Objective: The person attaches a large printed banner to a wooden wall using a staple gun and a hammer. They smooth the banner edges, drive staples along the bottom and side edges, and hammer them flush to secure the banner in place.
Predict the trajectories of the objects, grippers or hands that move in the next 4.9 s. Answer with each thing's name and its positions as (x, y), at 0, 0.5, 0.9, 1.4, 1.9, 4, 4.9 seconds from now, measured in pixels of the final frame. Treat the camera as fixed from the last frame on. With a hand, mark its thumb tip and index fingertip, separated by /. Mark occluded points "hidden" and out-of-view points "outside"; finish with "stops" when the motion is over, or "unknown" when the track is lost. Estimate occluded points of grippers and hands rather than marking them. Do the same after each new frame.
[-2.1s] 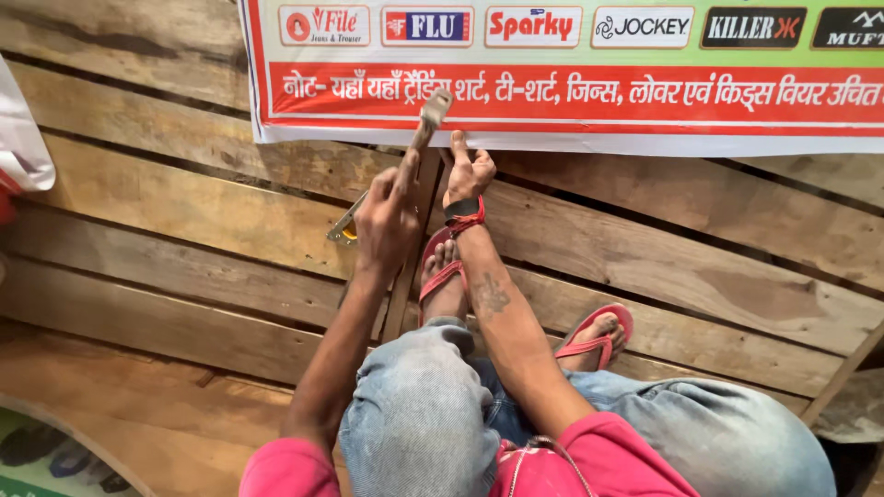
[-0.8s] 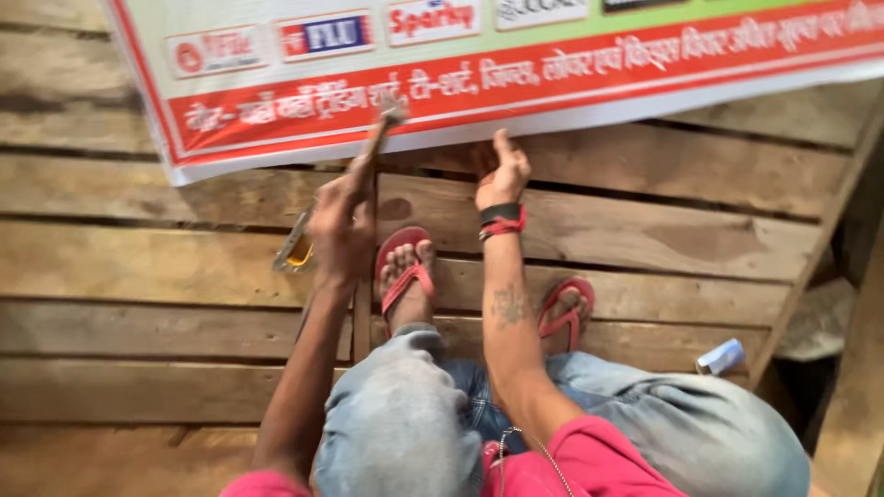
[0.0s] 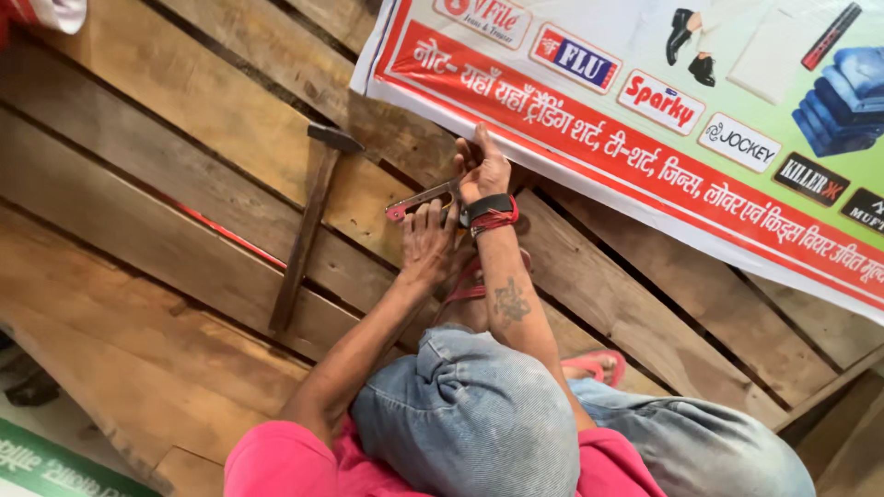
metal and yellow staple gun: (403, 233) (391, 245) (397, 267) (396, 267) (382, 205) (396, 199) (387, 179)
large printed clothing banner: (649, 110) (656, 115) (661, 112) (657, 109) (660, 107) (767, 101) (689, 95)
left hand: (472, 247)/(456, 198) (396, 262)/(396, 225) (407, 276)/(403, 266) (413, 277)/(407, 272) (389, 227)/(389, 220) (605, 27)/outside (399, 201)/(396, 186)
right hand: (482, 115)/(477, 123) (475, 110)/(469, 121) (473, 99)/(477, 117) (461, 94)/(476, 126) (460, 96)/(471, 142) (457, 72)/(471, 98) (456, 81)/(473, 129)

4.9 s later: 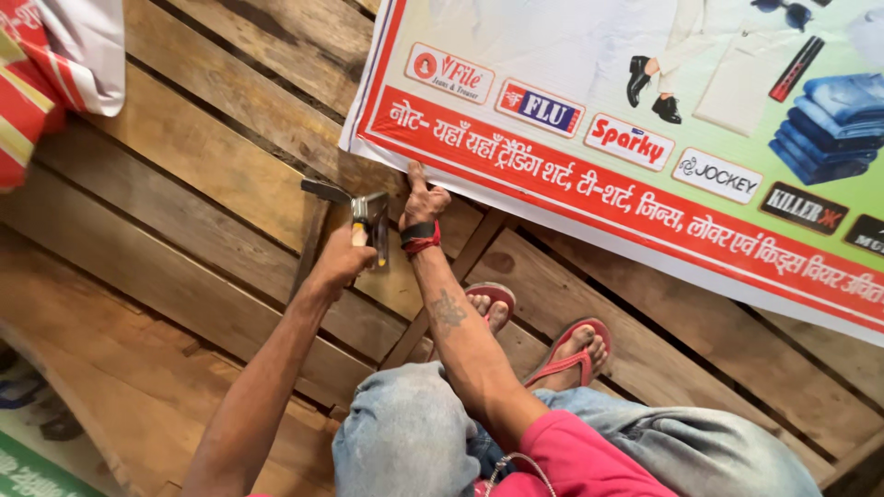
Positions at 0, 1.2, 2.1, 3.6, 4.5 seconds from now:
metal and yellow staple gun: (367, 228) (390, 183) (367, 258) (374, 260) (456, 203)
large printed clothing banner: (635, 138) (622, 142) (623, 150) (635, 156) (647, 162)
left hand: (377, 247)/(375, 233) (397, 197)/(381, 198) (324, 249)/(296, 240) (417, 283)/(370, 243) (445, 221)/(443, 220)
right hand: (417, 139)/(437, 180) (415, 137)/(417, 174) (414, 144)/(431, 176) (470, 168)/(483, 204) (480, 157)/(486, 204)

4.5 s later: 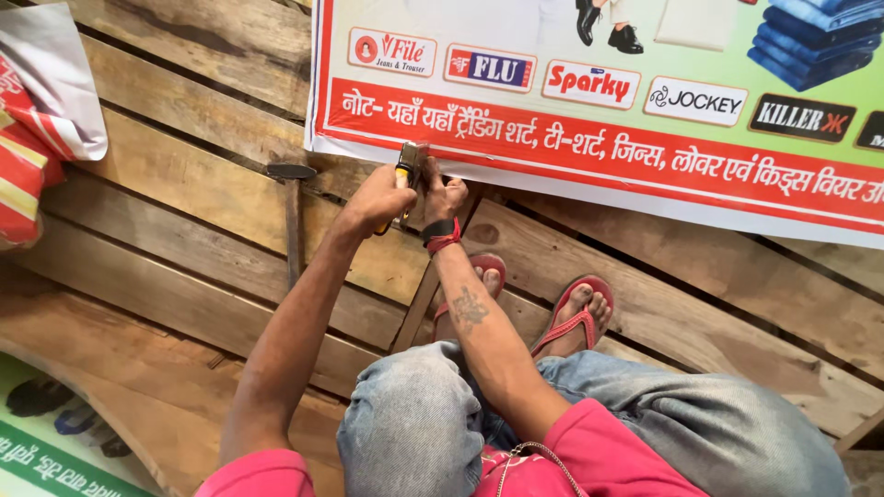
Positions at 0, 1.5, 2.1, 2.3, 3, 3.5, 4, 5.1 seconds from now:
wooden-handled hammer: (294, 235) (292, 248) (365, 229) (398, 208) (438, 210) (445, 206) (422, 208) (299, 209)
metal and yellow staple gun: (406, 175) (364, 250) (364, 250) (364, 250) (364, 250) (364, 250) (364, 250) (383, 222)
large printed clothing banner: (601, 94) (590, 101) (590, 104) (588, 102) (601, 115) (607, 111) (605, 123) (566, 130)
left hand: (413, 197)/(413, 197) (322, 242)/(279, 239) (368, 244)/(364, 232) (394, 228)/(387, 211) (429, 236)/(427, 215) (438, 229)/(437, 213) (416, 233)/(413, 214) (387, 275)/(362, 240)
right hand: (430, 125)/(447, 172) (429, 141)/(436, 150) (430, 132)/(448, 162) (425, 139)/(437, 160) (482, 162)/(484, 175) (483, 161)/(481, 176) (490, 162)/(488, 165) (562, 197)/(553, 196)

